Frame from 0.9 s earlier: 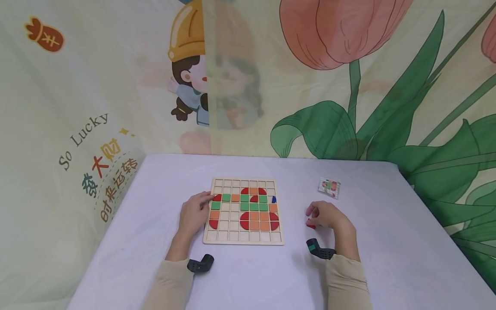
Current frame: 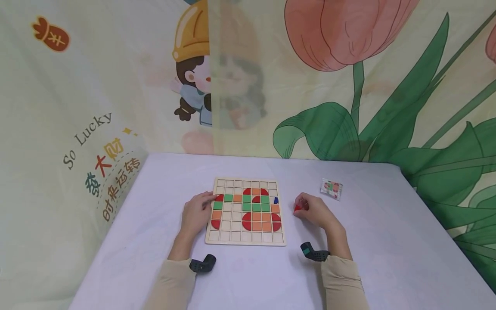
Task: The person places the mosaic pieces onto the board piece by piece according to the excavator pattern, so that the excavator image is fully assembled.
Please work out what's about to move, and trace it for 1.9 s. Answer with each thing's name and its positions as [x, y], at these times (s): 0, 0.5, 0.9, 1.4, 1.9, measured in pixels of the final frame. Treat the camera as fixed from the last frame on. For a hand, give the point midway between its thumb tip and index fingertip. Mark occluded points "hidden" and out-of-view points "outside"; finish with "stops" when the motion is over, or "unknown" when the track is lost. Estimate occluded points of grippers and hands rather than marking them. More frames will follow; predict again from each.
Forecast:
small red mosaic piece: [298, 208] [244, 211] [225, 223] [224, 224] hidden
right hand: [293, 209] [242, 211] [222, 222] [222, 224] [221, 228]

